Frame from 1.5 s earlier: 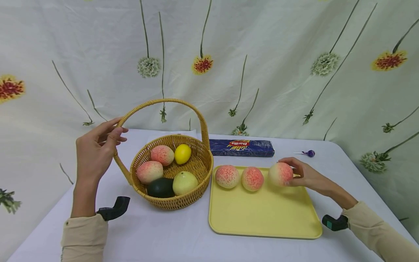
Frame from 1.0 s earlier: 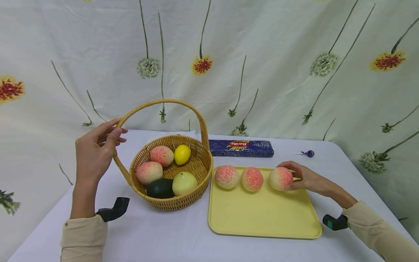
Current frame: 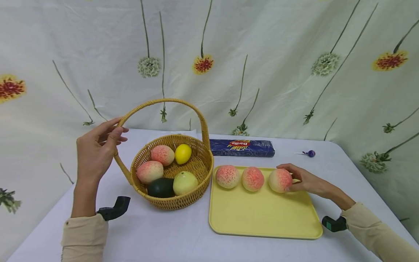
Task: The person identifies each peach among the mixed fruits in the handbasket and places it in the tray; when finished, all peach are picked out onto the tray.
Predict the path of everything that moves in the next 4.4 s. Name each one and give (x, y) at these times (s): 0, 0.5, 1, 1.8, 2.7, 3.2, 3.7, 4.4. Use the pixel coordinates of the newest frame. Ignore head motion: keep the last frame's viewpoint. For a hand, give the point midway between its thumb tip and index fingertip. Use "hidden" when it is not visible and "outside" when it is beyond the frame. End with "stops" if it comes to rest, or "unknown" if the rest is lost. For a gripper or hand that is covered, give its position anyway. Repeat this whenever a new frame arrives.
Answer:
right hand: (271, 178) (271, 177) (271, 175) (257, 164) (230, 161) (215, 161) (203, 164) (192, 168)

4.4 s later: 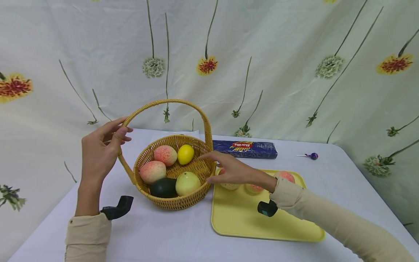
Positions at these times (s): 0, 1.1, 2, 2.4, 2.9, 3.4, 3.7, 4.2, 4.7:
right hand: (195, 168) (182, 166) (175, 162) (171, 160) (166, 155) (162, 150) (160, 149) (161, 147) (160, 145)

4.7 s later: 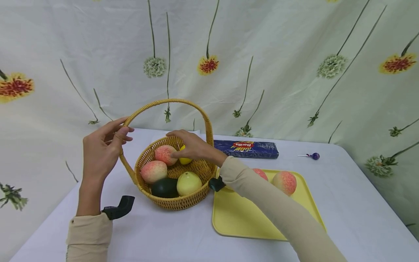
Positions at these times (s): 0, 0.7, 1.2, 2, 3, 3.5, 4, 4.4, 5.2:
pink and cream peach: (166, 155) (166, 155) (166, 155) (165, 155) (172, 161) (172, 158) (172, 156) (171, 155) (177, 155)
right hand: (161, 145) (158, 144) (157, 143) (154, 152) (162, 159) (163, 156) (161, 155) (161, 153) (168, 151)

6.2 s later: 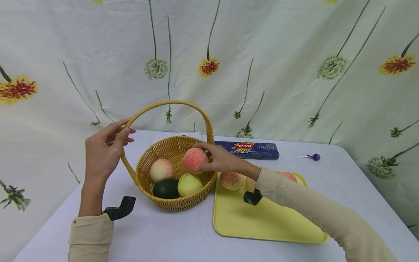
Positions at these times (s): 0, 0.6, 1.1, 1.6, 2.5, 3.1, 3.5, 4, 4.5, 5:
pink and cream peach: (195, 161) (205, 164) (210, 173) (219, 179) (229, 199) (233, 205) (231, 208) stops
right hand: (186, 157) (196, 161) (201, 169) (210, 176) (220, 196) (224, 202) (222, 206) stops

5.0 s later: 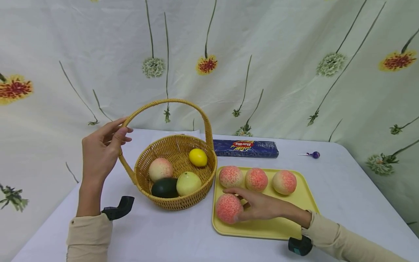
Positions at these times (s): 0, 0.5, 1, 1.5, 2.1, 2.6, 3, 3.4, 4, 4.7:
right hand: (220, 203) (214, 186) (193, 173) (176, 167) (162, 163) (158, 161) (156, 158) (158, 152) (154, 151) (151, 163)

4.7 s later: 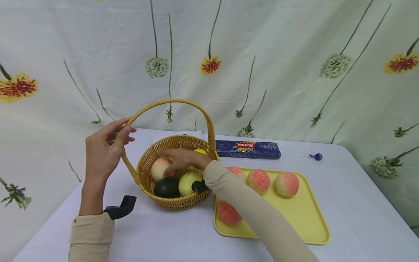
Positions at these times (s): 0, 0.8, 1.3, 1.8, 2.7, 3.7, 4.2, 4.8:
pink and cream peach: (162, 170) (163, 169) (165, 168) (167, 164) (171, 158) (184, 164) (191, 163) (202, 169)
right hand: (153, 163) (154, 166) (156, 166) (155, 163) (157, 156) (172, 160) (180, 158) (192, 165)

